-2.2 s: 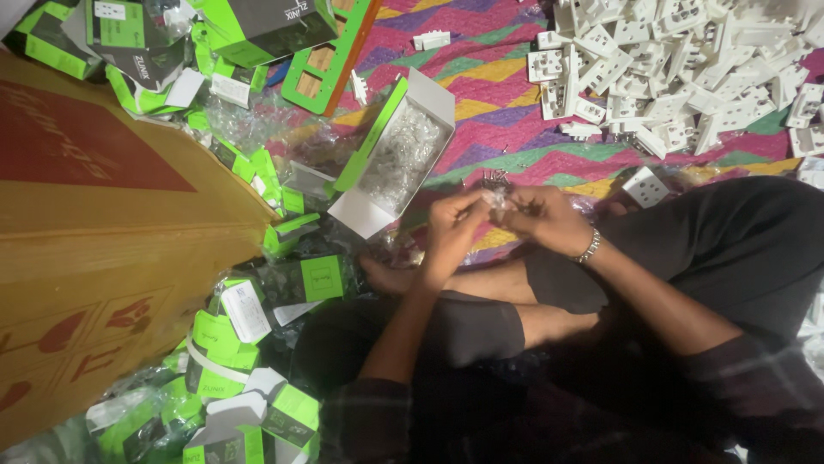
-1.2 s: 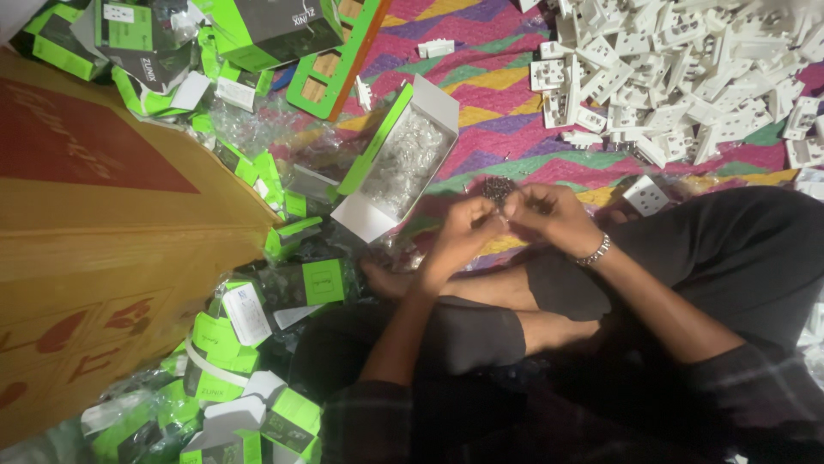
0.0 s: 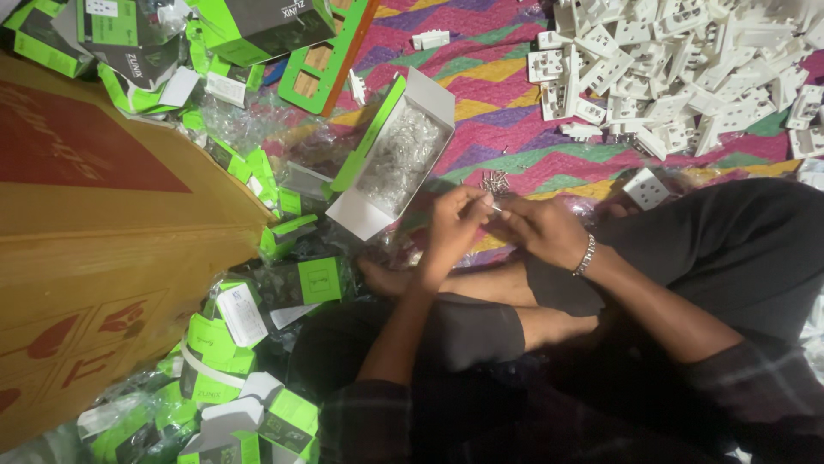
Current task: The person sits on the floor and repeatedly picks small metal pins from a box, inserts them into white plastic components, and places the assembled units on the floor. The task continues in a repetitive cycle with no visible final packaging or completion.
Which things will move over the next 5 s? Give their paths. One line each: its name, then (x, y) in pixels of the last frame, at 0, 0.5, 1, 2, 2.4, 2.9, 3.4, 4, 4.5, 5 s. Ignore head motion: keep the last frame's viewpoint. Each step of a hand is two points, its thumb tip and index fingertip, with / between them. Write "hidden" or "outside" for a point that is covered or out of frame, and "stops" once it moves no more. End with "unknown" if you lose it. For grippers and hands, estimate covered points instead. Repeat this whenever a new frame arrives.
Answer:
small clear plastic screw packet: (491, 204) (502, 214) (501, 200) (495, 202) (487, 198) (480, 186) (475, 191) hidden hidden hidden
thin metal pick tool: (501, 210) (501, 199) (501, 187) (508, 192) (496, 204) (529, 174) (526, 173) hidden hidden hidden
left hand: (489, 199)/(491, 197) (507, 225)/(515, 219) (494, 202)/(497, 198) (490, 198)/(495, 196) (481, 182)/(485, 186) (476, 187)/(479, 176) (469, 188)/(468, 170) (413, 239)/(397, 244) (471, 226)/(457, 224) (475, 206)/(475, 190)
right hand: (507, 218)/(498, 205) (517, 191)/(516, 191) (503, 208)/(502, 206) (500, 207)/(508, 210) (500, 215)/(507, 210) (518, 183)/(523, 189) (516, 183)/(517, 189) (496, 211)/(494, 211) (486, 221)/(479, 209) (482, 211)/(484, 213)

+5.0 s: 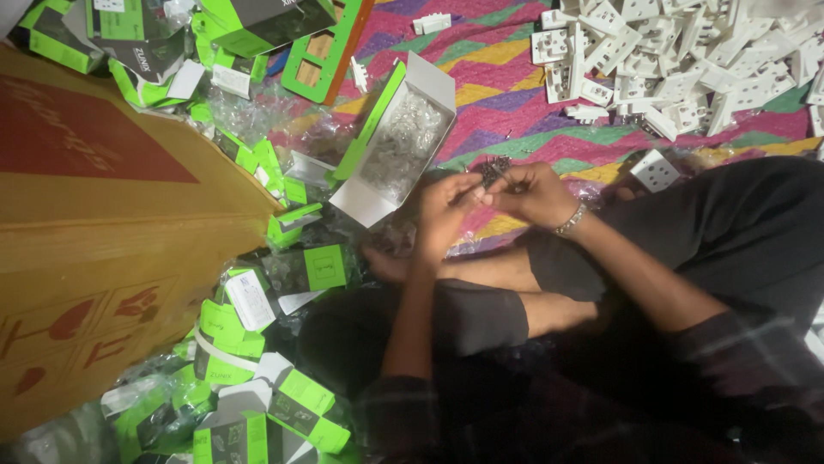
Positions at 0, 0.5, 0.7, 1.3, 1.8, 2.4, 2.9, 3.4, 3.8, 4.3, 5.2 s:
small clear plastic screw packet: (480, 193) (491, 189) (496, 192) (485, 180) (507, 189) (501, 179) (511, 183) (497, 188) (488, 183) hidden hidden
thin metal pick tool: hidden (509, 170) (505, 173) (493, 183) hidden hidden (527, 154) (514, 158) (513, 156) (505, 156) (493, 164)
left hand: (481, 193)/(480, 177) (490, 192)/(493, 192) (497, 199)/(498, 200) (477, 179)/(484, 174) (502, 196)/(508, 185) (501, 182)/(494, 166) (513, 190)/(510, 196) (503, 193)/(495, 200) (491, 191)/(486, 194) (428, 193)/(419, 201) (397, 168)/(391, 157)
right hand: (487, 198)/(490, 200) (496, 190)/(497, 193) (507, 175)/(510, 182) (495, 188)/(482, 182) (515, 163)/(512, 162) (505, 175)/(503, 180) (515, 162)/(516, 181) (505, 168)/(517, 169) (504, 165)/(516, 168) (502, 166)/(507, 175) (490, 176)/(495, 181)

